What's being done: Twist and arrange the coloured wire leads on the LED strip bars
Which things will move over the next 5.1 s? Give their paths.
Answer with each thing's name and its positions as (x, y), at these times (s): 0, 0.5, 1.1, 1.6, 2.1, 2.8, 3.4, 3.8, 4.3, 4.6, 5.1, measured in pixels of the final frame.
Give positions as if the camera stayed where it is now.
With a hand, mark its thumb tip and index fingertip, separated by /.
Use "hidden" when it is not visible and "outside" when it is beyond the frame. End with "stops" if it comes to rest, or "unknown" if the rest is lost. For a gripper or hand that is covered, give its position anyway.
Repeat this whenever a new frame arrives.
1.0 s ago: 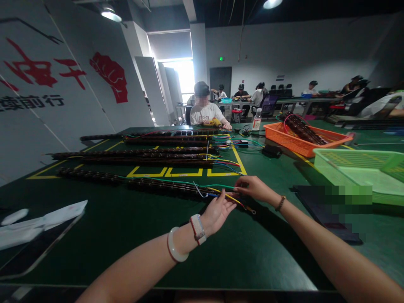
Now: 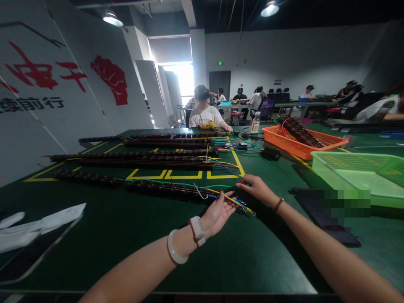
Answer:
left hand: (223, 191)/(234, 191) (225, 192)/(233, 194) (227, 194)/(233, 196) (226, 193)/(233, 196) (226, 192)/(236, 195) (227, 193)/(237, 199) (228, 193)/(237, 200) (226, 192)/(237, 198) (237, 201)/(243, 210) stops
right hand: (236, 186)/(238, 187) (234, 198)/(236, 199) (234, 189)/(238, 196) (234, 191)/(239, 198) (239, 193)/(248, 200) (241, 187)/(247, 192) (239, 190)/(252, 198) (233, 199)/(243, 208) (236, 202)/(243, 209) (233, 197)/(244, 203) (233, 188)/(231, 188)

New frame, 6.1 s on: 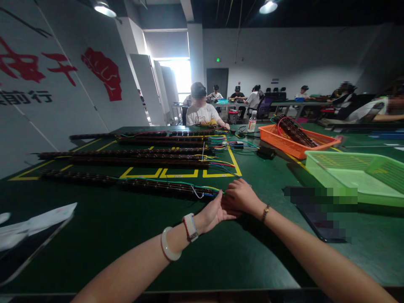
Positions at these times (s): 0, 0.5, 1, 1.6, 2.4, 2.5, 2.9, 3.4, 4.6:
left hand: (223, 190)/(236, 203) (220, 193)/(225, 195) (221, 191)/(227, 193) (219, 189)/(228, 192) (219, 189)/(228, 191) (220, 189)/(228, 191) (220, 190)/(228, 191) (219, 190)/(227, 195) (220, 191)/(228, 194)
right hand: (225, 196)/(229, 199) (223, 201)/(222, 199) (229, 200)/(232, 199) (233, 191)/(235, 192) (232, 183)/(234, 185) (232, 186)/(235, 191) (230, 196)/(235, 201) (230, 191)/(238, 198) (232, 194)/(242, 200)

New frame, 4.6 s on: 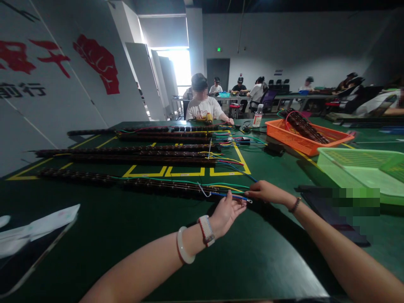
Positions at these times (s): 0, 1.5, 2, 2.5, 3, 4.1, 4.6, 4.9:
LED strip bar bundle with green lead and white tie: (129, 183) (129, 178) (132, 180) (132, 180) (131, 177) (134, 167) (134, 168) (138, 167)
left hand: (230, 191)/(239, 194) (228, 189)/(236, 201) (243, 199)/(248, 215) (250, 206)/(250, 222) (250, 211)/(249, 227) (137, 187)/(137, 186) (135, 165)/(136, 165) (142, 162)/(140, 162)
right hand: (243, 194)/(253, 201) (240, 205)/(246, 207) (239, 198)/(246, 205) (237, 201)/(244, 209) (239, 187)/(239, 187) (210, 171)/(213, 166) (215, 172)/(215, 165) (215, 173)/(216, 166)

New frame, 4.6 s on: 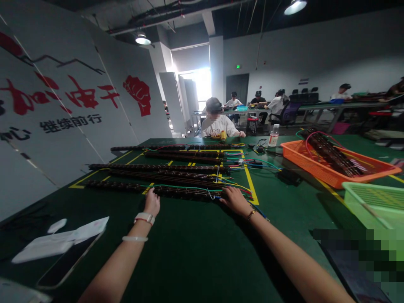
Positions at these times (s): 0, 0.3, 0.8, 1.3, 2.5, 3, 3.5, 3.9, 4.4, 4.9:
LED strip bar bundle with green lead and white tie: (151, 190) (157, 188) (162, 185) (161, 182) (162, 178) (161, 175) (161, 172) (166, 177) stops
long dark LED strip bar bundle with short leads: (154, 169) (154, 169) (154, 169) (154, 169) (165, 165) (170, 157) (164, 156) (161, 169) (155, 175) (153, 183)
left hand: (153, 186)/(154, 185) (159, 183)/(157, 182) (159, 182)/(155, 183) (167, 185)/(158, 184) (160, 177)/(158, 177) unknown
right hand: (221, 199)/(222, 191) (221, 200)/(223, 193) (222, 198)/(224, 192) (231, 182)/(231, 178) (226, 174)/(231, 173) (224, 153)/(231, 152) (208, 149)/(219, 145) (204, 176)/(216, 174) (199, 199)/(210, 195) (201, 217)/(210, 209)

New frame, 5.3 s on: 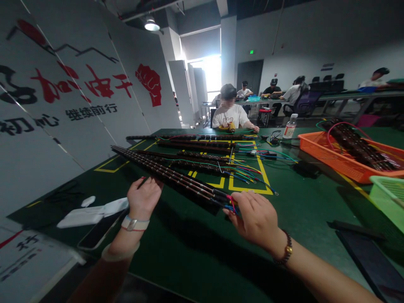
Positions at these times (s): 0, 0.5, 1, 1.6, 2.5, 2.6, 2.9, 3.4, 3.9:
long dark LED strip bar bundle with short leads: (165, 174) (161, 181) (164, 181) stops
left hand: (146, 177)/(150, 171) (156, 190)/(158, 185) (198, 210)/(204, 210) (269, 215)/(282, 231) (248, 205)/(252, 205) (248, 205)/(253, 204) (248, 203)/(256, 205) (245, 201)/(258, 210) (247, 204)/(262, 212)
right hand: (227, 208)/(230, 198) (228, 208)/(232, 203) (241, 210)/(242, 204) (246, 209)/(251, 210) (249, 212)/(247, 209) (249, 213)/(246, 209) (250, 214)/(245, 205) (258, 212)/(254, 209) (254, 201)/(261, 210)

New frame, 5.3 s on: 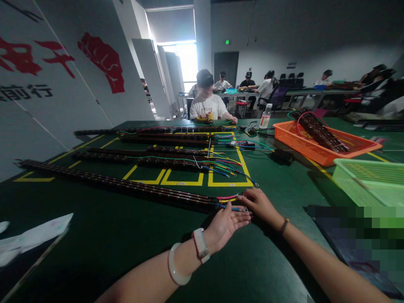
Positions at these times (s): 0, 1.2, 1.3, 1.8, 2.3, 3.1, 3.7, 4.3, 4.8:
left hand: (230, 199)/(245, 209) (229, 200)/(240, 204) (230, 200)/(241, 205) (237, 207)/(248, 216) (242, 212)/(250, 221) (238, 204)/(252, 215) (229, 200)/(235, 205) (228, 201)/(235, 203) (227, 199)/(240, 205)
right hand: (239, 197)/(245, 203) (239, 208)/(244, 207) (238, 208)/(243, 208) (236, 202)/(242, 193) (232, 202)/(230, 187) (229, 204)/(231, 203) (233, 208)/(229, 207) (233, 217)/(226, 210) (242, 208)/(241, 208)

